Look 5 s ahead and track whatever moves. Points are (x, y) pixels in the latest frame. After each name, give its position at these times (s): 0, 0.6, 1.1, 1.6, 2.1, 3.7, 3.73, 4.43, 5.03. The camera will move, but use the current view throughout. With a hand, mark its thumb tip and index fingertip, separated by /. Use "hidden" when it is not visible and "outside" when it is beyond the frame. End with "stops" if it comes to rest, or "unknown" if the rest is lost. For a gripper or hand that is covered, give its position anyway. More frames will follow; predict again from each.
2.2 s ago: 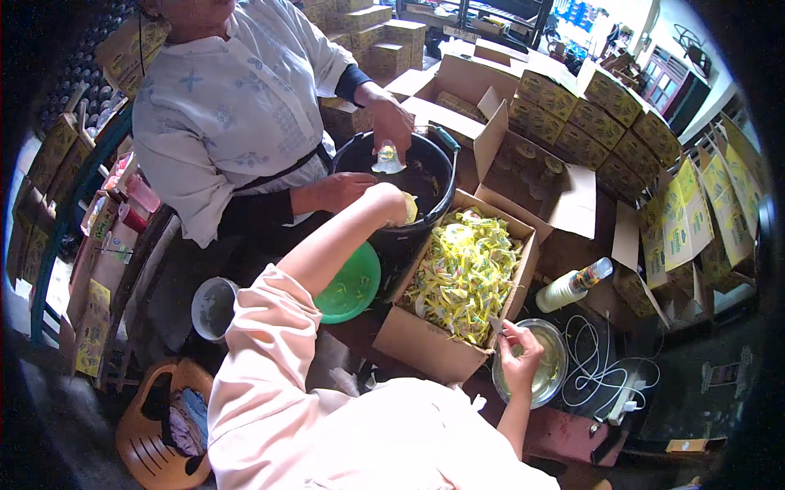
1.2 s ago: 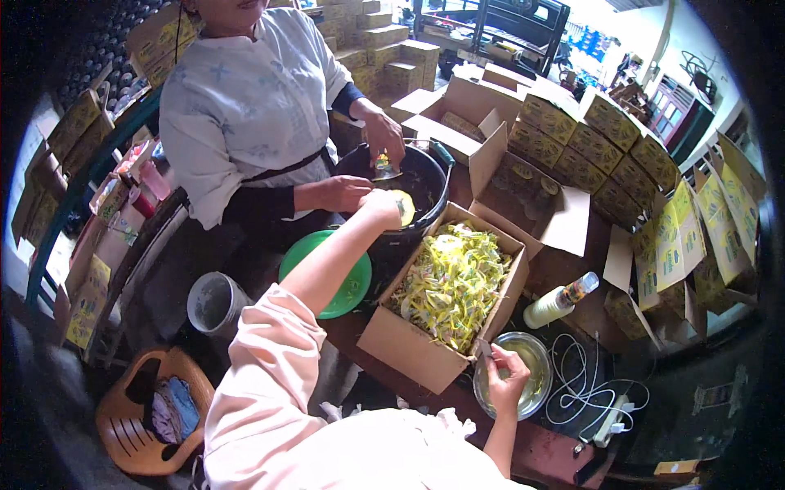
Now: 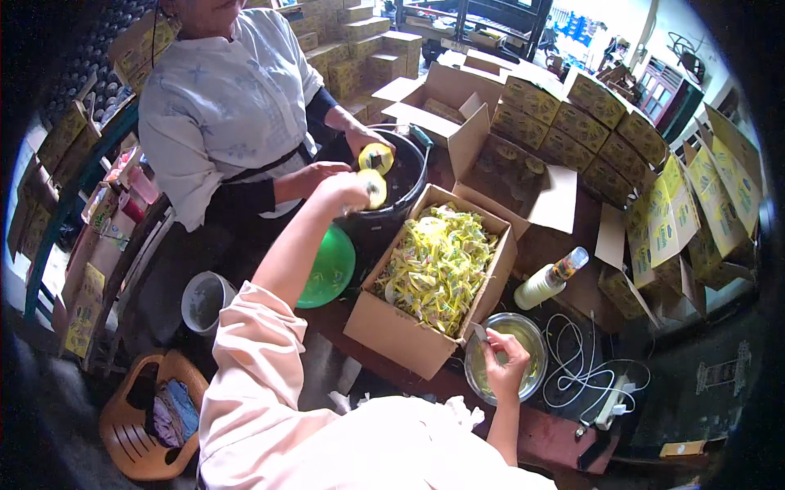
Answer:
clear plastic cup with yellow rim: (369, 190) (415, 239) (440, 289) (448, 297) (451, 293) (464, 300) (463, 300) (469, 312) (470, 317)
small metal blade: (481, 333) (475, 314) (467, 290) (466, 288) (464, 287) (484, 301) (485, 302) (486, 311) (489, 315)
left hand: (365, 201)/(356, 191) (419, 269)/(411, 228) (440, 315)/(429, 267) (451, 323)/(440, 273) (454, 310)/(446, 272) (467, 331)/(466, 284) (466, 330)/(465, 283) (463, 344)/(473, 297) (463, 350)/(474, 306)
right hand: (486, 345)/(489, 331) (496, 322)/(508, 304) (491, 303)/(485, 294) (490, 302)/(484, 289) (482, 304)/(482, 293) (503, 316)/(504, 306) (505, 316)/(507, 306) (505, 316)/(509, 302) (507, 316)/(513, 298)

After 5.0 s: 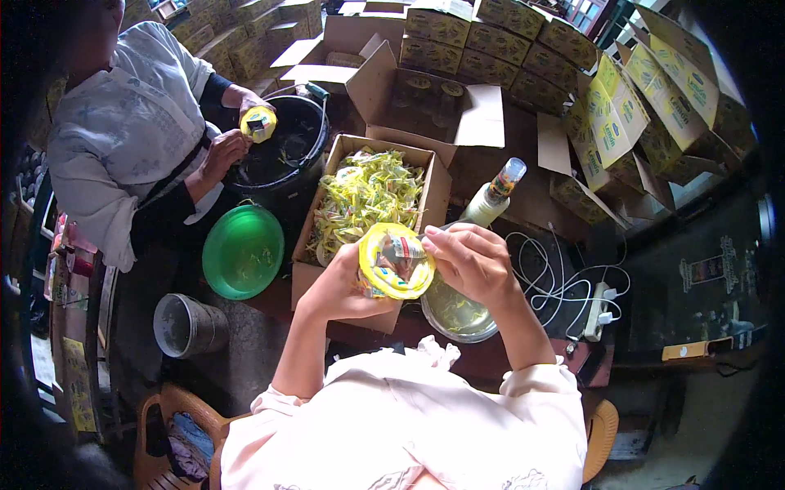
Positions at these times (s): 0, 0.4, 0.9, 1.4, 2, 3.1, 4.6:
clear plastic cup with yellow rim: (395, 261) (396, 263) (390, 267) (388, 249) (398, 257) (392, 279) (405, 263)
small metal blade: (407, 255) (408, 258) (399, 259) (393, 244) (399, 247) (401, 269) (414, 260)
left hand: (397, 299)/(397, 248) (396, 304)/(400, 261) (389, 315)/(404, 263) (411, 271)/(386, 219) (419, 283)/(399, 229) (391, 317)/(413, 262) (418, 297)/(418, 240)
right hand: (432, 250)/(428, 229) (434, 253)/(431, 227) (425, 260)/(425, 233) (431, 246)/(427, 220) (437, 246)/(435, 217) (425, 262)/(422, 247) (438, 248)/(446, 231)

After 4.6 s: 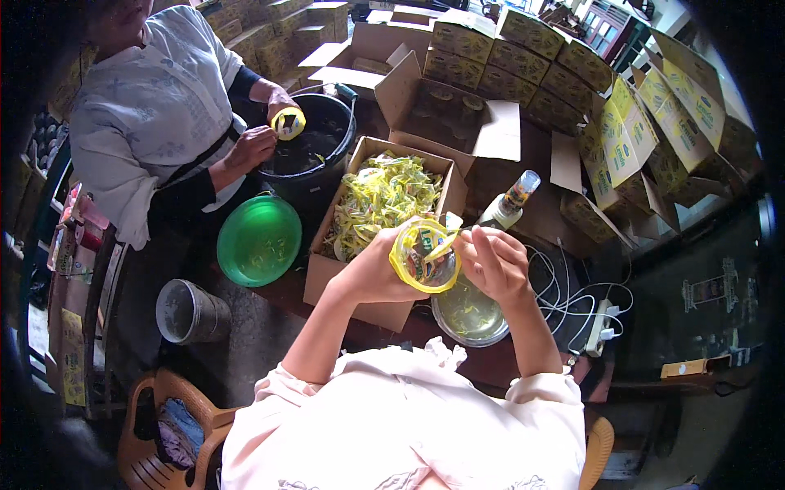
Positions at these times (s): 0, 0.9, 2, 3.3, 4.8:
clear plastic cup with yellow rim: (426, 256) (420, 233) (389, 245) (401, 215) (407, 218)
small metal blade: (437, 251) (431, 230) (389, 233) (402, 207) (412, 213)
left hand: (435, 290)/(440, 236) (411, 269)/(425, 212) (389, 282)/(415, 234) (405, 244)/(414, 197) (398, 248)/(420, 211)
right hand: (459, 243)/(470, 224) (461, 224)/(462, 196) (428, 225)/(425, 196) (438, 208)/(432, 173) (442, 216)/(439, 182)

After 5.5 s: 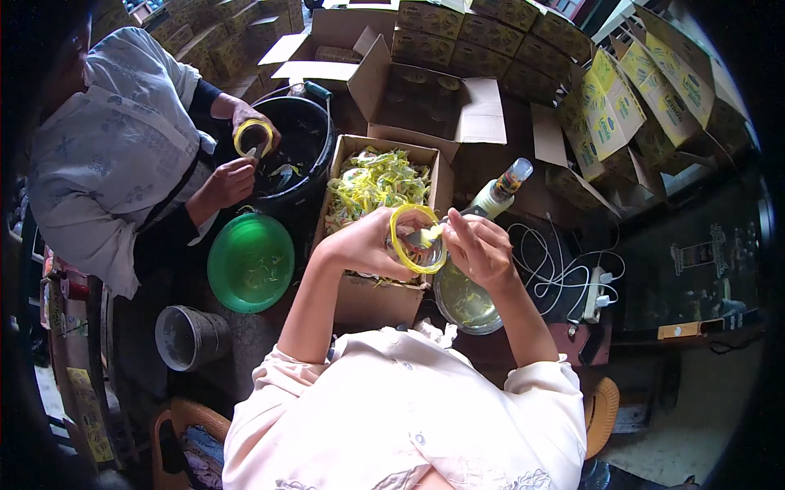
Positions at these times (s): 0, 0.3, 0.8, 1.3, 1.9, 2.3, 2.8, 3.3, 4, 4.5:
clear plastic cup with yellow rim: (417, 240) (414, 241) (414, 241) (419, 251) (410, 254) (412, 267) (386, 247) (374, 240) (365, 232) (364, 205)
small metal blade: (418, 238) (419, 241) (420, 239) (432, 242) (425, 252) (420, 253) (434, 210) (424, 215) (413, 221) hidden
left hand: (415, 277)/(432, 231) (413, 284)/(433, 230) (414, 285)/(435, 227) (412, 290)/(437, 234) (404, 298)/(432, 250) (403, 305)/(423, 284) (380, 294)/(410, 251) (380, 271)/(388, 223) (357, 252)/(366, 209) (370, 224)/(366, 143)
right hand: (449, 230)/(449, 207) (447, 232)/(449, 210) (453, 234)/(456, 216) (453, 241)/(457, 224) (447, 252)/(448, 232) (440, 251)/(439, 233) (461, 204)/(458, 184) (421, 239)/(401, 197) (424, 226)/(424, 178) (400, 223)/(411, 185)

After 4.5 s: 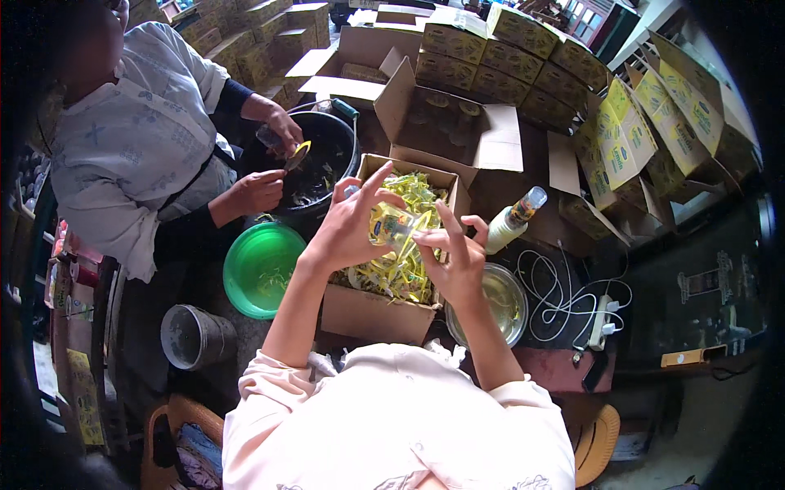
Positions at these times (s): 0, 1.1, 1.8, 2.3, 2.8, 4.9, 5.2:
clear plastic cup with yellow rim: (386, 223) (357, 211) (367, 256) (379, 264) (392, 273) (407, 250) (407, 253)
small metal blade: hidden (455, 285) (419, 246) (416, 250) (422, 245) (443, 234) (441, 237)
left hand: (390, 242)/(393, 164) (367, 235)/(353, 195) (394, 279)/(354, 221) (403, 292)/(365, 230) (407, 307)/(387, 234) (415, 283)/(400, 210) (414, 285)/(406, 219)
right hand: (420, 243)/(433, 207) (452, 268)/(467, 255) (419, 258)/(425, 248) (419, 265)/(424, 254) (427, 264)/(430, 251) (446, 252)/(450, 241) (445, 252)/(449, 243)

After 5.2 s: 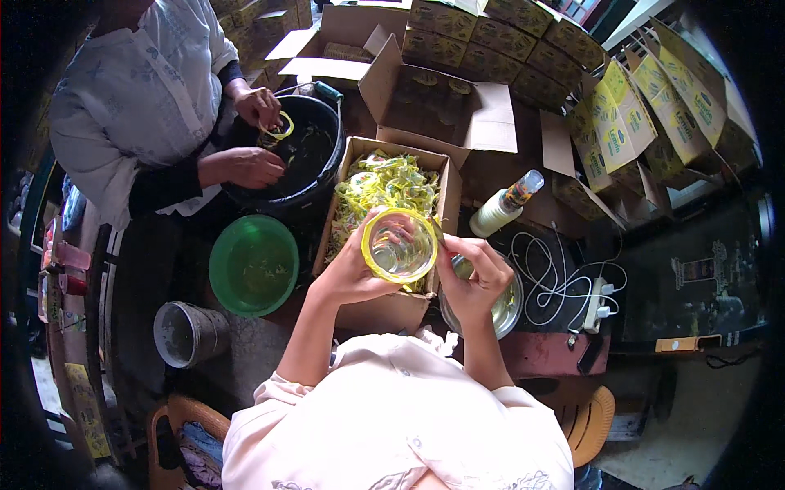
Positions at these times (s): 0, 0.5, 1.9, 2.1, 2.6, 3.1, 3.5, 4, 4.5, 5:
clear plastic cup with yellow rim: (400, 246) (396, 251) (394, 256) (395, 254) (395, 252) (378, 231) (384, 237) (391, 247) (389, 251) (395, 256)
left hand: (408, 281)/(398, 210) (413, 289)/(407, 222) (412, 288)/(407, 229) (412, 287)/(409, 228) (408, 297)/(407, 222) (395, 270)/(382, 204) (402, 277)/(386, 206) (403, 292)/(395, 214) (399, 294)/(400, 224) (405, 295)/(408, 228)
right hand: (441, 245)/(445, 236) (436, 247)/(440, 235) (435, 255)/(444, 247) (438, 255)/(444, 245) (443, 246)/(450, 237) (427, 241)/(439, 235) (424, 244)/(434, 237) (432, 247)/(439, 234) stops

